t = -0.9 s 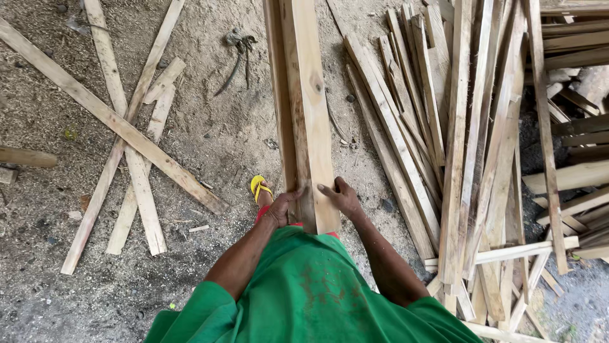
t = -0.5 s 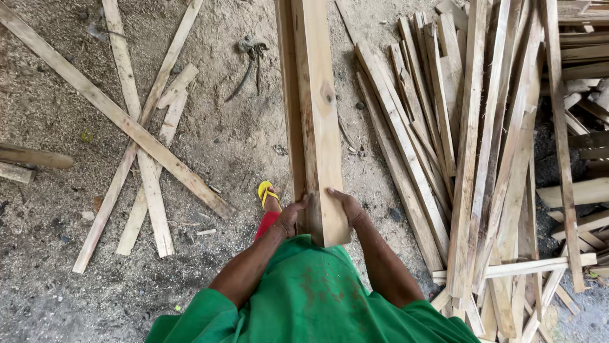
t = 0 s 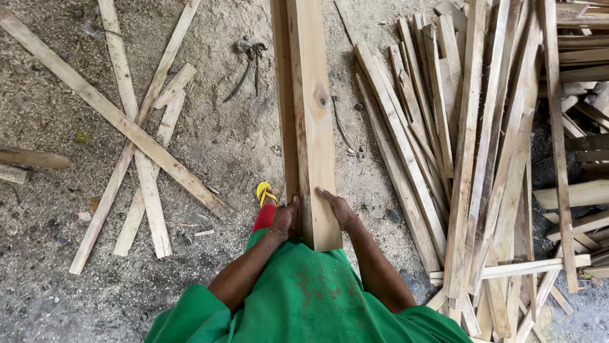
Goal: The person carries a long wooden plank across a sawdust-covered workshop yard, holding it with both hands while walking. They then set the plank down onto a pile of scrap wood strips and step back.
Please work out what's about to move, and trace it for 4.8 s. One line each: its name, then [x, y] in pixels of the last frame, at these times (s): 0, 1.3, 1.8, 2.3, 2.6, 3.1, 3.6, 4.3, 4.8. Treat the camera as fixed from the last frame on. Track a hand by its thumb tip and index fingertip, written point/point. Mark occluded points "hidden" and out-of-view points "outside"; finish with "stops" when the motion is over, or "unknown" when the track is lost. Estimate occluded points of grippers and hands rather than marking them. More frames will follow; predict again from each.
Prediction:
wide pale plank with dark knot: [317, 119] [264, 117] [274, 114] [268, 87] [269, 40] outside outside outside outside
long brown wooden plank: [287, 114] [248, 107] [256, 98] [250, 73] [251, 31] outside outside outside outside
left hand: [296, 196]/[307, 202] [243, 188]/[258, 197] [255, 186]/[268, 194] [255, 160]/[264, 162] [256, 113]/[267, 115] [235, 11]/[242, 26] outside outside outside
right hand: [319, 189]/[312, 198] [242, 192]/[253, 194] [256, 190]/[263, 191] [253, 158]/[267, 164] [257, 106]/[268, 115] outside/[251, 20] outside outside outside

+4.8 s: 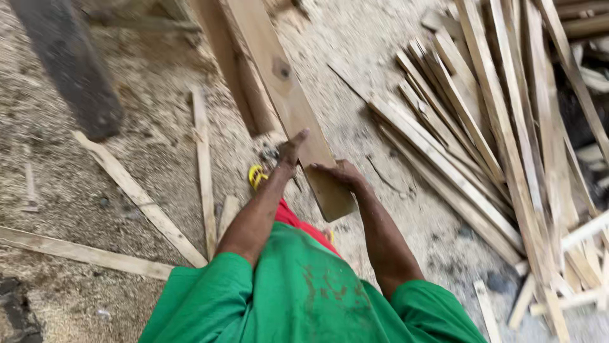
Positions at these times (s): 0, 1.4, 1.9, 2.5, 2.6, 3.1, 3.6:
wide pale plank with dark knot: [290, 100] [283, 93] [315, 112] [436, 138] [470, 121] [606, 116] [606, 116]
left hand: [310, 132]/[309, 131] [317, 161]/[324, 161] [292, 44]/[281, 55] [427, 58]/[424, 68] [471, 42]/[459, 52] [524, 108]/[493, 114] [438, 95]/[427, 106]
right hand: [318, 168]/[326, 174] [308, 129]/[316, 136] [372, 195]/[374, 192] [491, 199]/[489, 200] [530, 192]/[530, 191] outside [482, 100]/[478, 108]

